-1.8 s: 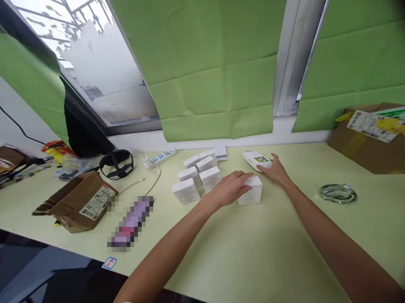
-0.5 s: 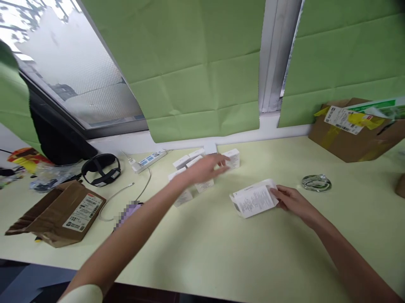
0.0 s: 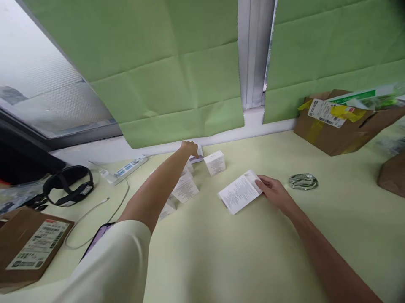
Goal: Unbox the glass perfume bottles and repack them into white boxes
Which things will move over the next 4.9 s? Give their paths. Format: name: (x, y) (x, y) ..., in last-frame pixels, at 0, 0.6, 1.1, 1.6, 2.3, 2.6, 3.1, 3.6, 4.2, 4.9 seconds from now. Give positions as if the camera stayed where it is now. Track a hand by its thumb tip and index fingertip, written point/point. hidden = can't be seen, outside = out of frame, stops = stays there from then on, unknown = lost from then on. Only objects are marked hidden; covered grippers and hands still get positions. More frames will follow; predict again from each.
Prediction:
white carton with green picture: (240, 193) (248, 198) (276, 212) (254, 217) (232, 195) (226, 193) (222, 190) (223, 188) (225, 185) (225, 185)
white folded cardboard insert: (197, 154) (185, 137) (239, 203) (232, 201) (253, 211) (258, 195) (264, 168) stops
left hand: (200, 159)/(197, 154) (175, 129)/(172, 132) (224, 199)/(227, 203) (231, 214)/(231, 192) (222, 204)/(214, 181) (217, 200)/(209, 179) (216, 197)/(207, 180) (222, 204)/(215, 181) (227, 209)/(220, 185) (227, 209)/(229, 196)
right hand: (255, 181)/(249, 178) (257, 183)/(256, 184) (271, 188)/(270, 188) (254, 194)/(253, 191) (246, 198)/(244, 186) (263, 185)/(265, 180) (262, 179)/(280, 158) (237, 208)/(230, 195) (239, 205)/(235, 194) (238, 204)/(236, 195)

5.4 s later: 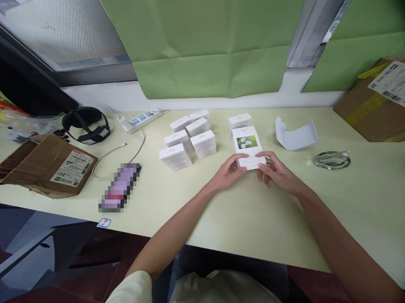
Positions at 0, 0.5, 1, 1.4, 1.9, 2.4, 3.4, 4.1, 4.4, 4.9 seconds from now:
left hand: (247, 170)/(249, 158) (247, 169)/(247, 157) (246, 168)/(248, 157) (245, 167)/(246, 156) (247, 170)/(246, 158) (243, 163)/(242, 152) (245, 167)/(244, 158) (248, 173)/(251, 166) (249, 172)/(251, 158) (249, 170)/(249, 156)
right hand: (260, 166)/(256, 157) (261, 164)/(256, 158) (262, 164)/(257, 159) (261, 162)/(256, 156) (260, 167)/(256, 158) (262, 162)/(266, 161) (262, 161)/(262, 162) (264, 173)/(257, 158) (264, 170)/(262, 161) (257, 169)/(257, 159)

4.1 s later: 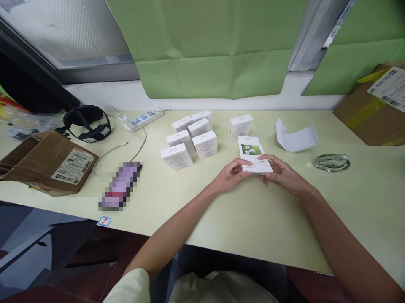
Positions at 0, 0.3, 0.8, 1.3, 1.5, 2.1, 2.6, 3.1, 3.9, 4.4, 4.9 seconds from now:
white carton with green picture: (253, 155) (255, 153) (253, 153) (241, 166) stops
small white box: (241, 126) (241, 126) (241, 126) (241, 126) (241, 126) (243, 122) (267, 113) stops
small white box: (201, 117) (201, 117) (201, 117) (201, 117) (201, 117) (201, 117) (201, 117) (208, 118) (231, 111) (236, 106) (236, 106)
small white box: (199, 128) (199, 128) (199, 128) (199, 128) (199, 128) (199, 128) (199, 128) (199, 128) (199, 128) (198, 126) (238, 120)
left hand: (249, 174)/(252, 167) (250, 173)/(252, 159) (250, 171)/(250, 157) (234, 183)/(235, 170) (233, 155)/(235, 150) (240, 119)/(240, 114) (264, 109)/(261, 104) (207, 119)/(205, 110) (231, 106)/(231, 105) (209, 127)/(201, 122) (240, 118)/(233, 114)
right hand: (264, 174)/(258, 159) (265, 171)/(263, 162) (258, 170)/(258, 160) (361, 166)/(362, 160) (339, 173)/(350, 154) (327, 167)/(328, 161) stops

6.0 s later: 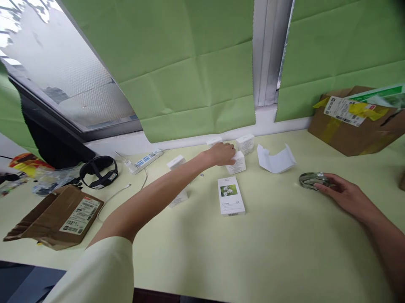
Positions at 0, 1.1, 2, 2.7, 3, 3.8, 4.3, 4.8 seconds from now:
coiled cable bundle: (315, 181) (262, 189) (252, 191) (250, 191) (250, 190) (249, 189) (250, 192) (254, 194)
left hand: (235, 161)/(231, 158) (214, 167)/(217, 167) (245, 185)/(244, 179) (249, 189)/(248, 181) (248, 187)/(248, 173) (256, 193)/(263, 179) (249, 196)/(255, 172) (258, 201)/(255, 179)
right hand: (316, 184)/(318, 178) (263, 191)/(259, 183) (247, 203)/(249, 176) (248, 204)/(250, 175) (249, 201)/(250, 173) (260, 188)/(257, 184) (266, 183)/(262, 180) (264, 186)/(261, 183)

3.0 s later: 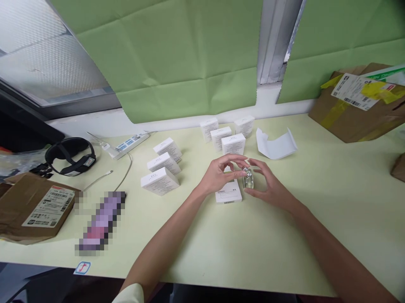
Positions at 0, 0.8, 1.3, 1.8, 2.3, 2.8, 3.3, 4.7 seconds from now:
left hand: (248, 175)/(247, 160) (257, 182)/(265, 166) (247, 185)/(255, 158) (255, 189)/(253, 166) (255, 188)/(254, 169) (246, 188)/(263, 173) (243, 182)/(252, 158) (187, 164)/(189, 160)
right hand: (246, 189)/(249, 160) (260, 176)/(257, 171) (266, 170)/(262, 167) (263, 173)/(259, 170) (258, 174)/(254, 174) (255, 177)/(252, 176) (252, 187)/(253, 170) (251, 182)/(253, 160)

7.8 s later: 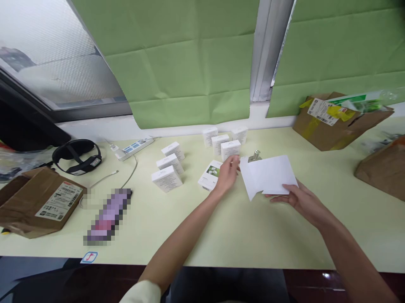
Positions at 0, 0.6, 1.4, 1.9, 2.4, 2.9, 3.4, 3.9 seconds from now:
white carton with green picture: (212, 175) (212, 175) (219, 171) (218, 175) (219, 171) (223, 176) stops
white folded cardboard insert: (268, 176) (232, 173) (241, 169) (240, 146) (235, 140) (220, 151) (218, 156) (218, 156)
left hand: (232, 159)/(240, 158) (227, 178)/(227, 171) (226, 182)/(219, 163) (216, 186)/(217, 159) (217, 174)/(211, 159) (222, 178)/(217, 164) stops
right hand: (281, 182)/(276, 179) (236, 175)/(240, 166) (246, 171)/(243, 164) (246, 150)/(242, 137) (238, 148)/(235, 135) (226, 159)/(225, 148) (226, 162)/(224, 151) (225, 162)/(226, 153)

